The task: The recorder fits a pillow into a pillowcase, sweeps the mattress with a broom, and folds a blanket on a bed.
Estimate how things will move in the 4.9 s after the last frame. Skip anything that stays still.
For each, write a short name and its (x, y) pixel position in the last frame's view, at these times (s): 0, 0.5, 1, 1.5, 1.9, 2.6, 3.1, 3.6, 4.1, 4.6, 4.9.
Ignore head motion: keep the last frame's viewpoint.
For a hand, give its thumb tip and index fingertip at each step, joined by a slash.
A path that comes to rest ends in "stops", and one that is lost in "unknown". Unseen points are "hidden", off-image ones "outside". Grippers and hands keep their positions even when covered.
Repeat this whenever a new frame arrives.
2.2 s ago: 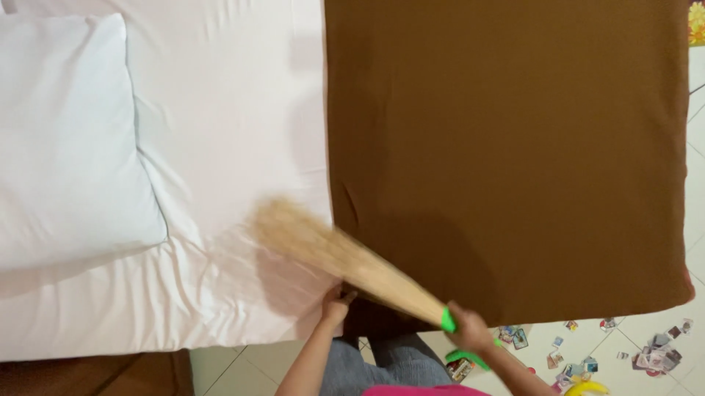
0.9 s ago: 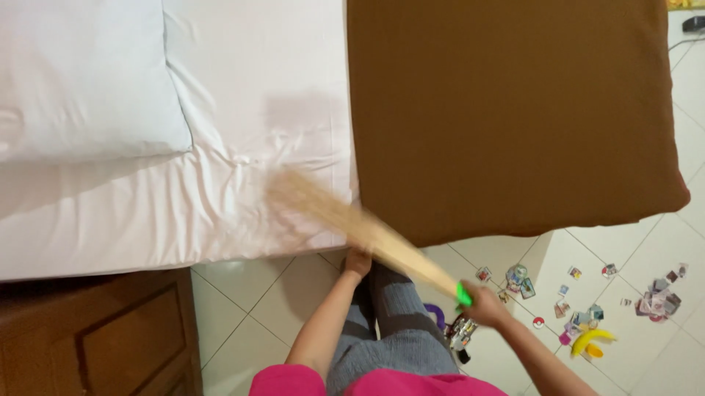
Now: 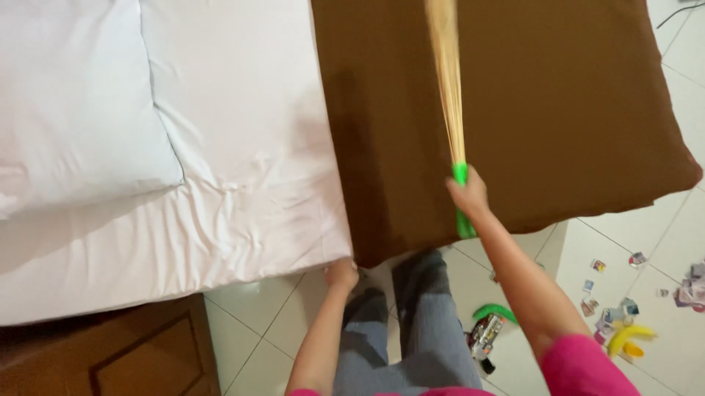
stick broom with green handle: (453, 116) (352, 266) (604, 218) (550, 161) (647, 153) (659, 19) outside outside (592, 39) (639, 72) (601, 177)
left hand: (353, 267)/(352, 265) (384, 263)/(381, 268) (511, 204)/(502, 207) (552, 187)/(543, 188) (542, 171)/(532, 173) (517, 115)/(505, 116) (536, 103)/(509, 71) (538, 110)/(501, 75) stops
right hand: (450, 179)/(460, 169) (418, 291)/(411, 276) (560, 277)/(559, 280) (548, 242)/(550, 243) (594, 206)/(586, 215) (619, 91)/(604, 103) (676, 47)/(650, 63) (582, 35)/(583, 54) (601, 83)/(595, 108) (648, 117)/(632, 138) (603, 220)/(596, 223)

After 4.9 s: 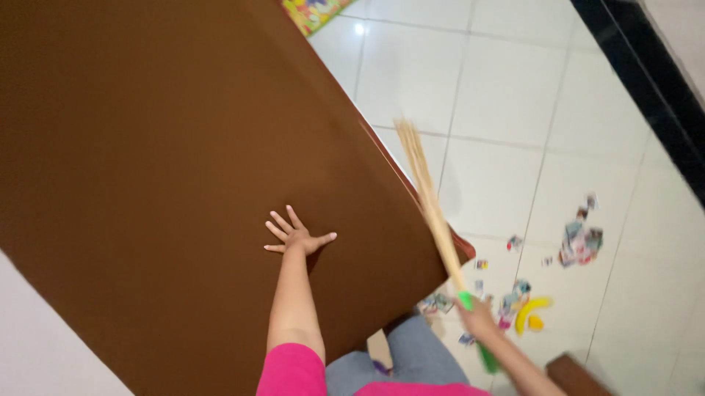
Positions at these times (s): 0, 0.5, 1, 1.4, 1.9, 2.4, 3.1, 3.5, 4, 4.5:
stick broom with green handle: (445, 244) (437, 226) (566, 315) (414, 314) (389, 343) (494, 357) (369, 345) outside outside outside
left hand: (337, 239)/(287, 208) (324, 249)/(284, 219) (295, 317)/(278, 287) (329, 326)/(316, 298) (342, 323)/(329, 296) (334, 331)/(325, 301) (281, 381)/(274, 351) outside/(302, 365) outside outside
right hand: (455, 301)/(455, 297) (450, 309)/(451, 311) (498, 361)/(482, 369) (377, 341)/(369, 354) (358, 372)/(353, 390) (416, 360)/(400, 366) (323, 383)/outside outside outside outside

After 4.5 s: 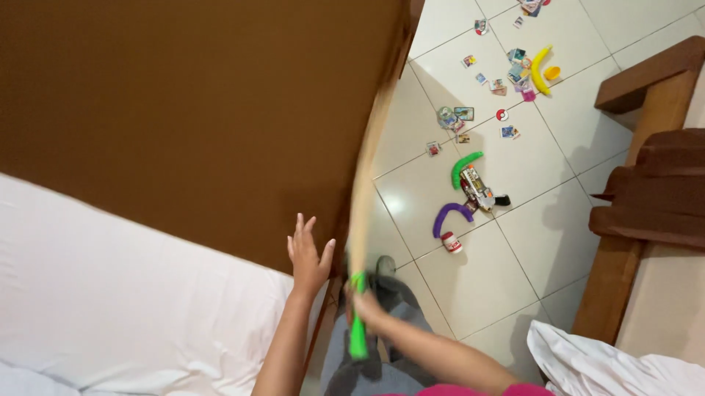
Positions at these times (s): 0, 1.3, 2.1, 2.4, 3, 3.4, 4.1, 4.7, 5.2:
stick broom with green handle: (360, 220) (306, 321) (273, 285) (268, 273) (274, 327) (204, 283) (201, 149) outside outside
left hand: (333, 242)/(312, 219) (256, 346)/(230, 328) (227, 351)/(196, 341) (213, 349)/(183, 340) (214, 309)/(185, 302) (196, 282)/(169, 274) (245, 182)/(206, 196) (231, 156)/(183, 161) (225, 115)/(172, 128)
right hand: (350, 286)/(346, 294) (292, 368)/(290, 386) (342, 332)/(343, 321) (352, 313)/(357, 292) (346, 321)/(339, 309) (292, 272)/(292, 256) (284, 169)/(288, 162) (311, 42)/(317, 57) (286, 12)/(292, 26)

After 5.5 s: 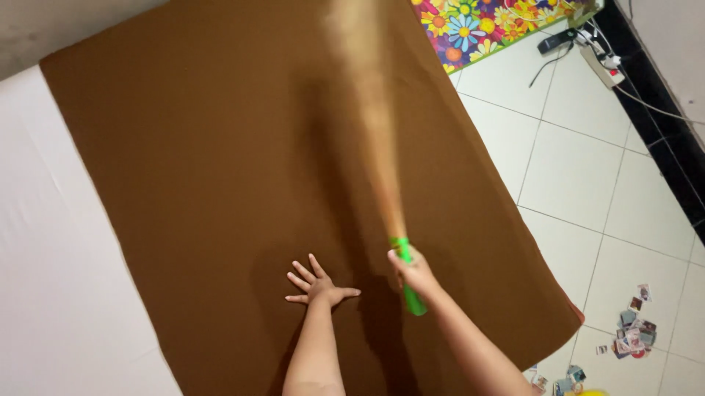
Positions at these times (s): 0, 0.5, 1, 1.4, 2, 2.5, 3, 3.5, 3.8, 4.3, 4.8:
stick broom with green handle: (381, 165) (479, 165) (439, 127) (474, 208) (526, 318) (554, 364) (522, 358) (268, 347) (334, 295) outside (263, 275)
left hand: (359, 293)/(306, 255) (360, 294)/(309, 256) (361, 294)/(309, 256) (358, 297)/(307, 258) (353, 296)/(299, 254) (341, 290)/(290, 256) (237, 381)/(212, 369) outside outside outside outside
right hand: (399, 248)/(402, 255) (445, 197)/(434, 201) (419, 154)/(406, 160) (444, 217)/(434, 223) (486, 321)/(474, 323) (534, 371)/(518, 373) (480, 360)/(466, 364) outside/(331, 393) outside/(370, 388) outside (301, 349)/(308, 331)

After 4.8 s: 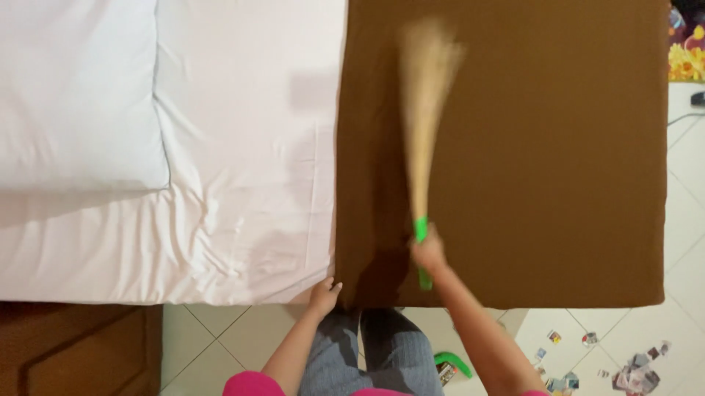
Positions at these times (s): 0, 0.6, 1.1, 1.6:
stick broom with green handle: (420, 160) (422, 109) (287, 281) (285, 225)
left hand: (341, 283)/(337, 281) (326, 292)/(324, 292) (256, 361)/(253, 360) outside
right hand: (415, 236)/(425, 226) (408, 212)/(421, 201) (379, 298)/(374, 280) (344, 266)/(344, 261)

